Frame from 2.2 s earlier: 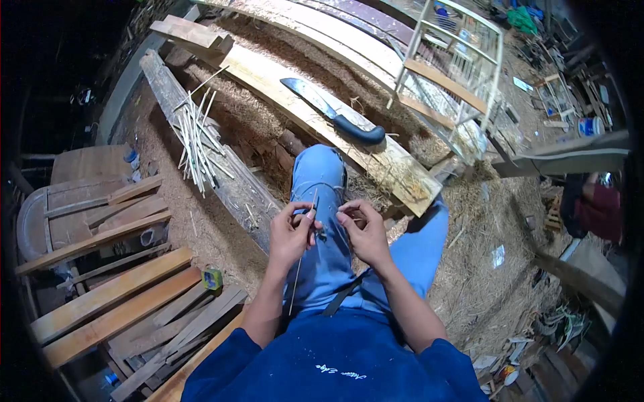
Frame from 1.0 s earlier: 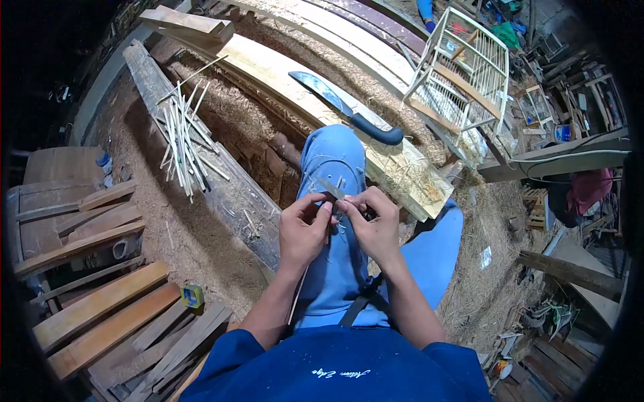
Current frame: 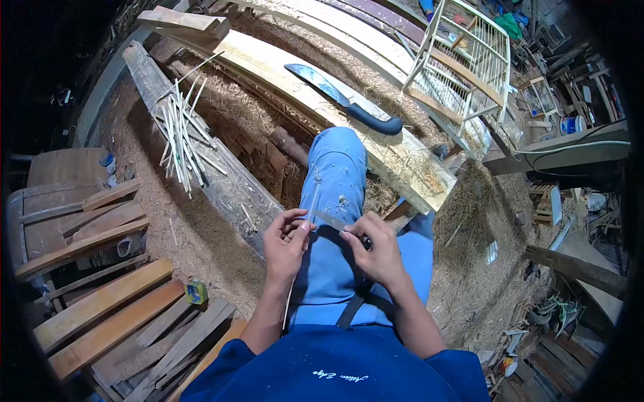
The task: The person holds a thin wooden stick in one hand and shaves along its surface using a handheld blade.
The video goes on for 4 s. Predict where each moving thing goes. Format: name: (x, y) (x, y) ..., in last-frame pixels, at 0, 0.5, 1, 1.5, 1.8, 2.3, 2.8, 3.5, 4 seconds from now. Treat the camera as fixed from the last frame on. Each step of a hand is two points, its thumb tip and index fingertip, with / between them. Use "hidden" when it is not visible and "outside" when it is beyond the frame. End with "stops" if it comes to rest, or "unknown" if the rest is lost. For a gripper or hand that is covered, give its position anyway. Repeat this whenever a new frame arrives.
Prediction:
thin wooden stick: (299, 255) (304, 242) (309, 246) (312, 242) (305, 257) (312, 241) (304, 260) (307, 258) (312, 251)
small narrow-bladed knife: (345, 228) (356, 175) (352, 178) (344, 203) (347, 200) (341, 207) (342, 201) (371, 225) (372, 217)
left hand: (307, 223)/(305, 212) (313, 209)/(313, 202) (323, 212)/(321, 208) (329, 207)/(331, 208) (321, 228)/(324, 227) (329, 207)/(332, 209) (320, 222)/(324, 219) (320, 229)/(322, 221) (327, 223)/(328, 213)
right hand: (348, 234)/(354, 229) (355, 179)/(365, 180) (353, 185)/(362, 186) (342, 207)/(351, 209) (344, 204)/(352, 205) (338, 210)/(345, 211) (341, 205)/(348, 207) (362, 200)/(368, 185) (376, 222)/(370, 201)

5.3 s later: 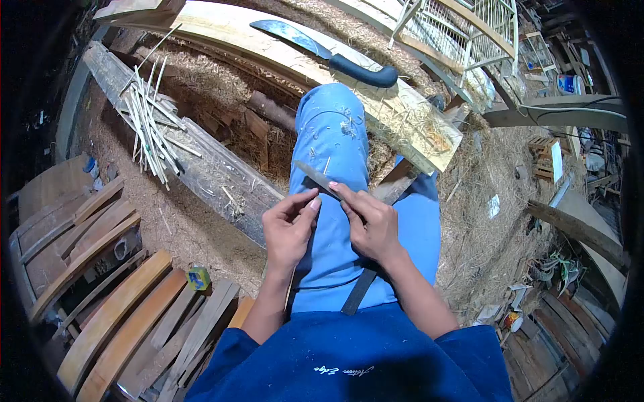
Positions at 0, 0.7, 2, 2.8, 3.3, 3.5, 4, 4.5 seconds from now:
thin wooden stick: (304, 231) (303, 238) (306, 210) (300, 238) (300, 235) (300, 240) (301, 231) (298, 241)
small narrow-bladed knife: (336, 192) (337, 192) (333, 166) (336, 168) (333, 174) (335, 172) (330, 185) (332, 174)
left hand: (318, 202)/(316, 191) (312, 206)/(314, 196) (320, 168)/(322, 166) (316, 193)/(316, 184) (313, 191)/(316, 183) (314, 196)/(315, 186) (316, 193)/(315, 187) (311, 198)/(314, 193)
right hand: (346, 205)/(335, 183) (345, 205)/(335, 184) (339, 180)/(334, 161) (342, 181)/(339, 163) (341, 185)/(338, 169) (342, 183)/(339, 167) (336, 194)/(331, 179) (337, 184)/(335, 170)

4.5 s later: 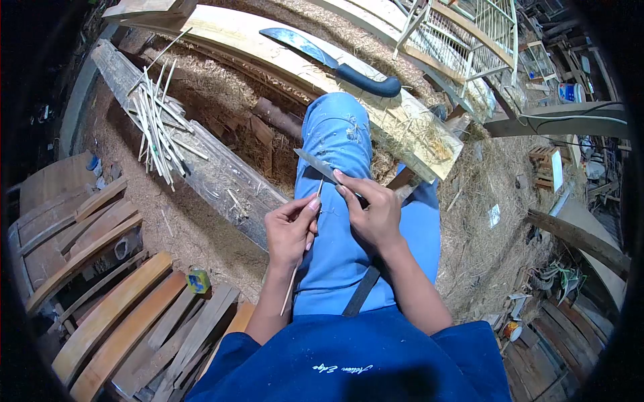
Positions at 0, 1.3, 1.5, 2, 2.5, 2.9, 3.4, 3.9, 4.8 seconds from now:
thin wooden stick: (303, 243) (303, 248) (307, 232) (302, 242) (301, 246) (306, 231) (305, 239) (308, 217) (310, 221)
small narrow-bladed knife: (337, 179) (338, 179) (335, 190) (336, 182) (337, 181) (334, 190) (356, 179) (339, 173) (336, 177)
left hand: (316, 202)/(320, 197) (315, 209)/(320, 203) (317, 191)/(323, 190) (316, 203)/(319, 197) (314, 208)/(317, 201) (315, 194)/(320, 192) (316, 207)/(317, 199) (326, 174)/(323, 174) (323, 181)/(322, 182)
right hand: (342, 189)/(340, 175) (342, 189)/(341, 176) (341, 199)/(338, 185) (341, 191)/(338, 179) (342, 190)/(340, 177) (339, 199)/(335, 187) (352, 185)/(351, 167) (344, 181)/(347, 170) (340, 185)/(342, 175)

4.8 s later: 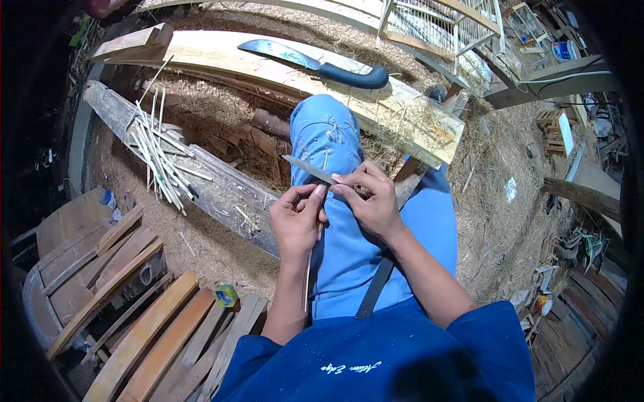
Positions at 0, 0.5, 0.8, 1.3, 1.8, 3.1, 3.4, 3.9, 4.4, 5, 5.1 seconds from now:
thin wooden stick: (314, 229) (314, 246) (314, 250) (312, 245) (311, 246) (312, 234) (313, 226) (312, 238) (311, 236) (310, 248) (306, 249)
small narrow-bladed knife: (333, 181) (337, 177) (338, 179) (338, 175) (336, 183) (334, 166) (330, 173) (337, 165) (333, 174) (342, 169) (363, 168)
left hand: (321, 187)/(321, 188) (322, 197)/(324, 193) (320, 197)/(324, 198) (321, 198)/(322, 197) (318, 204)/(321, 201) (322, 187)/(321, 179) (321, 182)/(321, 179) (323, 193)/(322, 184) (321, 192)/(319, 183) (318, 211)/(317, 201) (311, 209)/(313, 200)
right hand: (338, 189)/(339, 178) (340, 184)/(343, 174) (342, 187)/(344, 177) (339, 183)/(343, 173) (339, 190)/(342, 180) (337, 171)/(345, 169) (331, 181)/(341, 175) (334, 171)/(346, 169) (335, 182)/(345, 177) (340, 171)/(348, 169) (349, 167)/(353, 167)

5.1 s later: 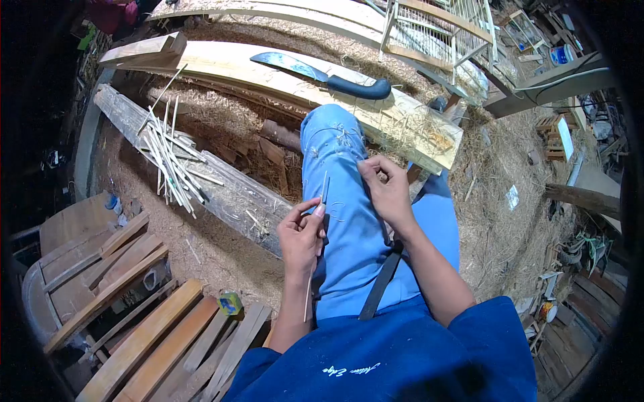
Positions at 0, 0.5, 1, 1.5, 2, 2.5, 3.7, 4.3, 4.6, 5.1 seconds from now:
thin wooden stick: (315, 246) (327, 247) (343, 206) (365, 189) (361, 186) (339, 177) (316, 201) (320, 181) (317, 214) (321, 180)
small narrow-bladed knife: (368, 171) (371, 169) (404, 146) (377, 188) (372, 194) (347, 198) (326, 184) (329, 194) (330, 183) (327, 198)
left hand: (321, 208)/(322, 201) (339, 210)/(339, 201) (346, 208)/(349, 204) (363, 200)/(362, 198) (352, 233)/(356, 230) (334, 203)/(340, 207) (314, 240)/(322, 240) (317, 213)/(325, 216) (312, 255)/(319, 257) (318, 211)/(327, 216)
right hand: (356, 169)/(359, 170) (346, 177)/(348, 185) (403, 146)/(383, 147) (386, 203)/(380, 185) (382, 205)/(377, 189) (356, 210)/(349, 196) (333, 196)/(328, 182) (336, 206)/(328, 193) (338, 194)/(333, 181) (337, 208)/(330, 195)

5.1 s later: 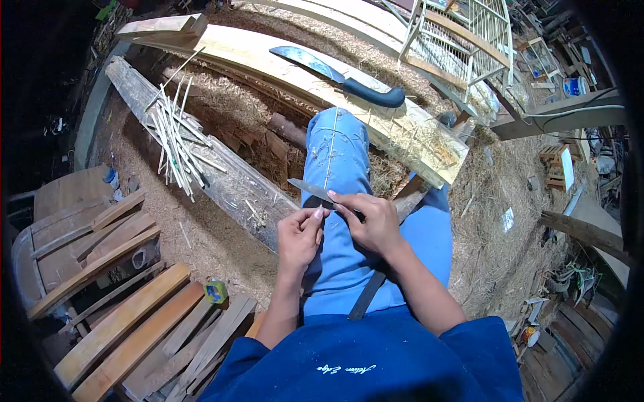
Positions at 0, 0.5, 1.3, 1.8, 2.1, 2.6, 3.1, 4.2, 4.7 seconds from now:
thin wooden stick: (327, 179) (316, 207) (321, 214) (331, 185) (331, 182) (326, 188) (328, 183) (328, 185) (308, 231)
small narrow-bladed knife: (331, 198) (334, 186) (345, 180) (332, 199) (331, 201) (345, 183) (333, 203) (334, 201) (340, 175)
left hand: (320, 209)/(328, 215) (306, 242)/(313, 243) (306, 250)/(315, 250) (319, 210)/(328, 213) (320, 204)/(327, 212) (314, 215)/(325, 218) (317, 208)/(325, 213) (318, 212)/(326, 214) (294, 261)/(304, 264)
right hand: (339, 208)/(334, 195) (340, 196)/(337, 184) (348, 188)/(351, 184) (336, 207)/(338, 200) (336, 209)/(337, 203) (348, 190)/(350, 184) (339, 212)/(341, 205) (338, 209)/(341, 202) (342, 184)/(346, 180)

